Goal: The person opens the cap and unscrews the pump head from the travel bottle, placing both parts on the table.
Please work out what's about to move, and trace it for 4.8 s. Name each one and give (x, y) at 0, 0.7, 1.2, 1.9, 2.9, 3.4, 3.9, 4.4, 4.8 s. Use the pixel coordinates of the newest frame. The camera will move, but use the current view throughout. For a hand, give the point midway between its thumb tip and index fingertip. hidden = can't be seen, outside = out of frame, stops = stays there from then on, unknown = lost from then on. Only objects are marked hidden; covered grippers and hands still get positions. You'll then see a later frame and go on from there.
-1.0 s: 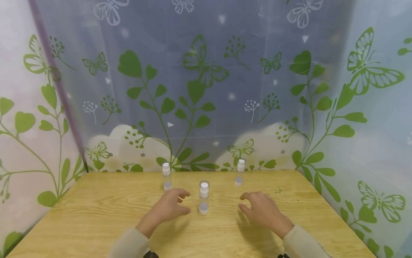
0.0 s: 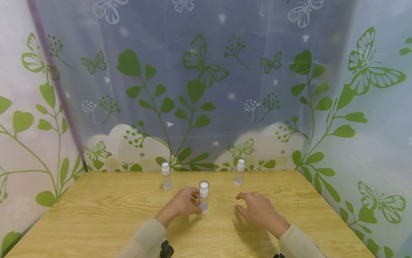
small clear travel bottle: (203, 204) (203, 203) (202, 204) (192, 213) (177, 228) (180, 232) (183, 234) stops
clear plastic cap: (204, 188) (204, 188) (203, 188) (198, 197) (190, 216) (195, 220) (198, 223) stops
white pump head: (204, 191) (204, 190) (203, 191) (196, 201) (188, 219) (192, 223) (195, 225) (197, 226) (198, 227)
left hand: (202, 201) (206, 202) (206, 203) (195, 213) (178, 232) (182, 235) (184, 237) (187, 235) (188, 237)
right hand: (234, 199) (230, 200) (229, 196) (231, 198) (224, 203) (220, 207) (216, 209) (211, 206) (210, 206)

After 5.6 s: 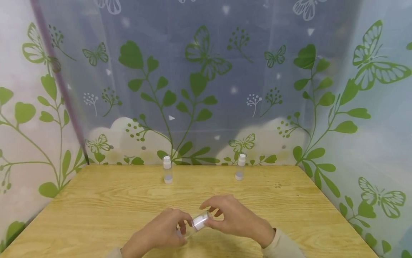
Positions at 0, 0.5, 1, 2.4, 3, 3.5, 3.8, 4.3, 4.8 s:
small clear travel bottle: (187, 229) (187, 229) (188, 229) (188, 228) (187, 229) (187, 230) (186, 231) (176, 232) (172, 227)
clear plastic cap: (203, 219) (204, 220) (205, 220) (205, 221) (205, 222) (204, 224) (204, 225) (221, 217) (221, 222)
white pump head: (200, 221) (200, 222) (201, 222) (202, 222) (202, 223) (201, 225) (201, 226) (192, 225) (187, 220)
left hand: (191, 231) (192, 231) (194, 231) (194, 228) (193, 229) (191, 230) (191, 231) (181, 232) (178, 227)
right hand: (203, 211) (202, 214) (200, 217) (201, 219) (201, 219) (201, 221) (201, 222) (218, 215) (216, 220)

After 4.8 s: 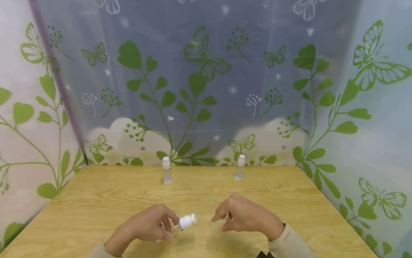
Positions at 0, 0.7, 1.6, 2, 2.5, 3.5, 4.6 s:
clear plastic cap: (220, 223) (219, 225) (217, 215) (216, 205) (214, 198) (205, 194) (205, 195)
right hand: (216, 222) (216, 223) (216, 212) (215, 202) (214, 195) (204, 193) (204, 194)

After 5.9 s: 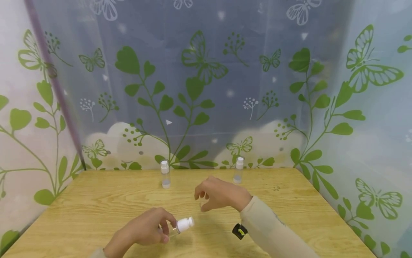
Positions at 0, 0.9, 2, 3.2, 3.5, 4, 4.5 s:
right hand: (199, 201) (192, 214) (185, 223) stops

